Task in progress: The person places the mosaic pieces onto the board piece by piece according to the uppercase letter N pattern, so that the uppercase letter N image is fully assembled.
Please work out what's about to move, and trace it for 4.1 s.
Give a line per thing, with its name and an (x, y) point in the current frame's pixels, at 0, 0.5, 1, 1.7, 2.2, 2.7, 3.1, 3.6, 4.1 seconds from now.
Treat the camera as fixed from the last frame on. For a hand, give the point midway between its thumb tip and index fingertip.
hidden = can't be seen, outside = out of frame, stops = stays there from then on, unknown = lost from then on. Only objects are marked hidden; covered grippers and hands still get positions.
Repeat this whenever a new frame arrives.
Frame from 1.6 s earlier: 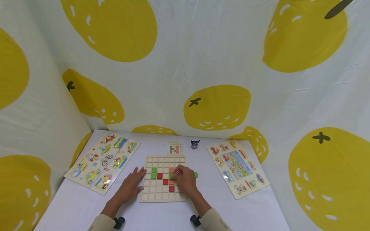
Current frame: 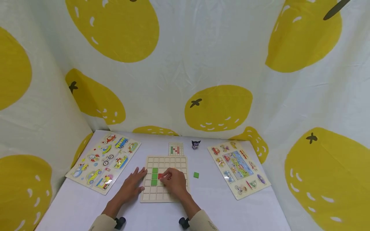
green square mosaic tile: (196, 175) (196, 175) (196, 174) (194, 176) (185, 177) (168, 185) (158, 187) (153, 189) (153, 189)
right hand: (165, 179) (192, 174) (200, 176) (197, 178) (189, 177) (172, 186) (162, 188) (157, 188) (159, 189)

